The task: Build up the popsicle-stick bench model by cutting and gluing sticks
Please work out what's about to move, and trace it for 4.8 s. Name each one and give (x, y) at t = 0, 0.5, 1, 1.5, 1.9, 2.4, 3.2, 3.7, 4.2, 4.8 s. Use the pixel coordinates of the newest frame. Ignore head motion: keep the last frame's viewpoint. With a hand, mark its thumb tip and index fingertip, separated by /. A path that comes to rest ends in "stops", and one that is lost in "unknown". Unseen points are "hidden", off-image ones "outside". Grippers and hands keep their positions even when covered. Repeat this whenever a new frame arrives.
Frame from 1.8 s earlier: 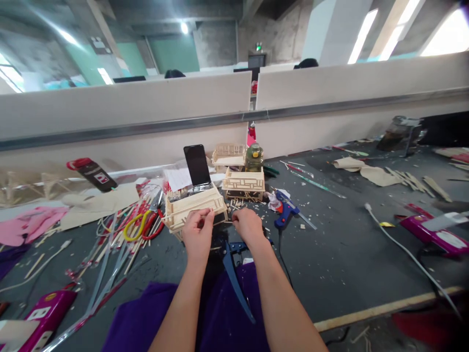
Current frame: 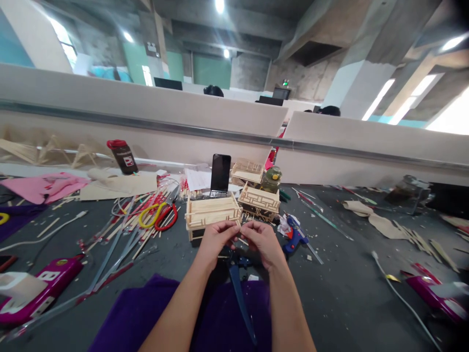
small wooden stick: (240, 228) (239, 231) (239, 233) (241, 229) (238, 225) (235, 221) (238, 217) stops
left hand: (243, 227)/(241, 228) (242, 226)/(241, 231) (241, 227)/(241, 230) (241, 233)/(240, 237) (239, 225)/(239, 225) (231, 216)/(230, 214) (239, 213)/(233, 213) stops
right hand: (240, 228)/(242, 233) (241, 229)/(240, 235) (242, 229)/(241, 235) (243, 227)/(243, 233) (240, 228)/(237, 232) (242, 225)/(236, 226) (245, 219)/(242, 210) stops

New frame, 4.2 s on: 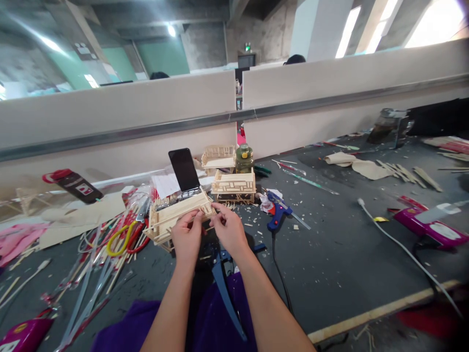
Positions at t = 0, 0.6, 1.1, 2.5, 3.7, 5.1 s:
blue-handled ratchet cutter: (218, 269) (218, 269) (218, 269) (218, 269) (207, 254) (210, 256)
small wooden stick: (207, 215) (207, 215) (207, 216) (165, 241) (173, 253) (179, 251)
left hand: (202, 212)/(204, 213) (201, 212)/(204, 213) (200, 213)/(203, 213) (165, 245)/(171, 240) (173, 258)/(180, 253) (180, 253)/(190, 257)
right hand: (213, 217)/(209, 204) (214, 218)/(208, 205) (213, 218)/(208, 205) (214, 279)/(218, 240) (217, 272)/(204, 239) (220, 275)/(206, 242)

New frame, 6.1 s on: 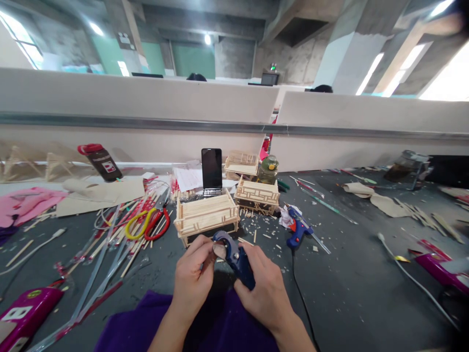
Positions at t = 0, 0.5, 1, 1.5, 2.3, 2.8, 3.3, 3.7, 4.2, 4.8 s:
blue-handled ratchet cutter: (238, 259) (238, 260) (238, 260) (238, 260) (238, 258) (244, 251) (253, 252) (248, 256) stops
small wooden stick: (216, 247) (217, 247) (217, 247) (217, 248) (219, 246) (233, 237) (235, 238) (229, 242) stops
left hand: (216, 249)/(226, 256) (216, 250)/(228, 249) (217, 251)/(226, 256) (216, 252)/(225, 259) (217, 249)/(225, 259) (230, 242)/(238, 242) (233, 243)/(239, 239) (227, 248)/(237, 248) (224, 249)/(234, 253) (223, 247)/(230, 261)
right hand: (246, 279)/(237, 247) (244, 283)/(234, 247) (245, 281)/(236, 248) (245, 282)/(235, 249) (243, 275)/(238, 252) (245, 263)/(243, 257) (253, 266)/(252, 239) (251, 269)/(246, 243) stops

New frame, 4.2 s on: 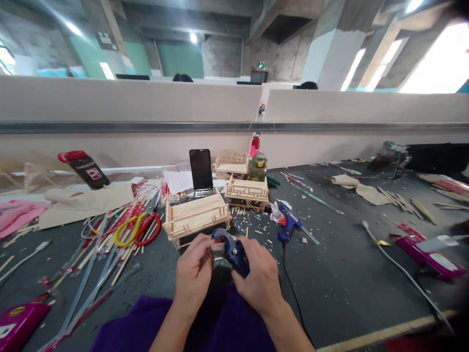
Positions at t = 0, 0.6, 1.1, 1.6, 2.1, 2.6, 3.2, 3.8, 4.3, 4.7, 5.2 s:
blue-handled ratchet cutter: (235, 254) (235, 254) (235, 254) (258, 243) (244, 251) (234, 255) (234, 257) (262, 241) (246, 245) (246, 256) (245, 269)
small wooden stick: (215, 242) (214, 242) (215, 243) (221, 241) (218, 241) (213, 245) (212, 245) (213, 240) (193, 235) (206, 213) (219, 219)
left hand: (213, 248)/(222, 252) (211, 247)/(219, 260) (211, 248)/(220, 257) (221, 244)/(227, 242) (216, 242)/(222, 240) (215, 247)/(220, 261) (212, 249)/(219, 264) (214, 240)/(218, 232) (192, 240)/(193, 237) (206, 216)/(206, 217) (220, 220)/(218, 219)
right hand: (240, 267)/(235, 242) (239, 268)/(235, 244) (239, 267)/(235, 244) (247, 250)/(247, 238) (241, 259)/(243, 236) (239, 269)/(234, 242) (239, 268)/(235, 245) (249, 246)/(252, 234) (246, 254)/(251, 238) (239, 247)/(245, 234) (221, 225)/(216, 224)

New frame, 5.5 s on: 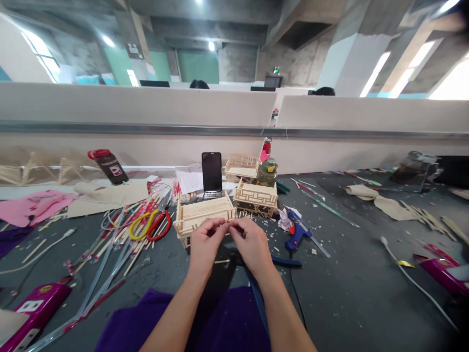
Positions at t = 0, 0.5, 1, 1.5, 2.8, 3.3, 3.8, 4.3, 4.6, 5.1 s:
left hand: (230, 224)/(228, 221) (229, 219)/(223, 217) (232, 215)/(226, 214) (233, 216)/(227, 214) (232, 217)/(226, 215) (232, 217)/(227, 214) (233, 217)/(228, 215) (232, 216)/(227, 215) (231, 220)/(225, 216) (236, 231)/(233, 230)
right hand: (233, 228)/(227, 227) (236, 223)/(230, 223) (236, 224)/(230, 224) (234, 224)/(228, 227) (232, 226)/(227, 227) (232, 226)/(227, 228) (232, 226)/(227, 227) (233, 226)/(227, 227) (248, 217)/(241, 218) (255, 302)/(260, 251)

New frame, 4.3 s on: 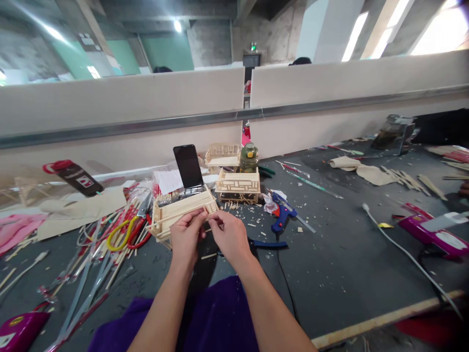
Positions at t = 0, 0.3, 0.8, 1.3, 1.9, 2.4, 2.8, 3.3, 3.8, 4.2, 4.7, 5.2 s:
blue-handled ratchet cutter: (254, 243) (254, 243) (254, 243) (235, 255) (209, 245) (211, 244) (211, 245) (211, 245) (213, 247) (217, 242) (215, 245) (214, 246)
small wooden stick: (208, 215) (206, 216) (209, 225) (196, 241) (174, 242) (177, 240) (181, 240) (181, 240) (183, 242) (192, 238) (186, 241) (183, 242)
left hand: (209, 212)/(206, 210) (207, 215)/(203, 212) (209, 228)/(208, 226) (196, 242)/(200, 238) (179, 243)/(188, 245) (183, 243)/(190, 261) (186, 243)/(192, 258) (185, 246)/(193, 256) (184, 250)/(192, 261) (192, 239)/(197, 238) (194, 242)/(197, 251) (192, 242)/(197, 257)
right hand: (212, 221)/(207, 223) (224, 210)/(218, 212) (242, 291)/(245, 240) (242, 273)/(244, 243) (223, 255)/(206, 227) (225, 255)/(209, 225) (225, 255)/(211, 226) (224, 257)/(210, 226) (225, 258)/(212, 232) (224, 254)/(213, 227) (222, 255)/(212, 230) (226, 256)/(213, 231)

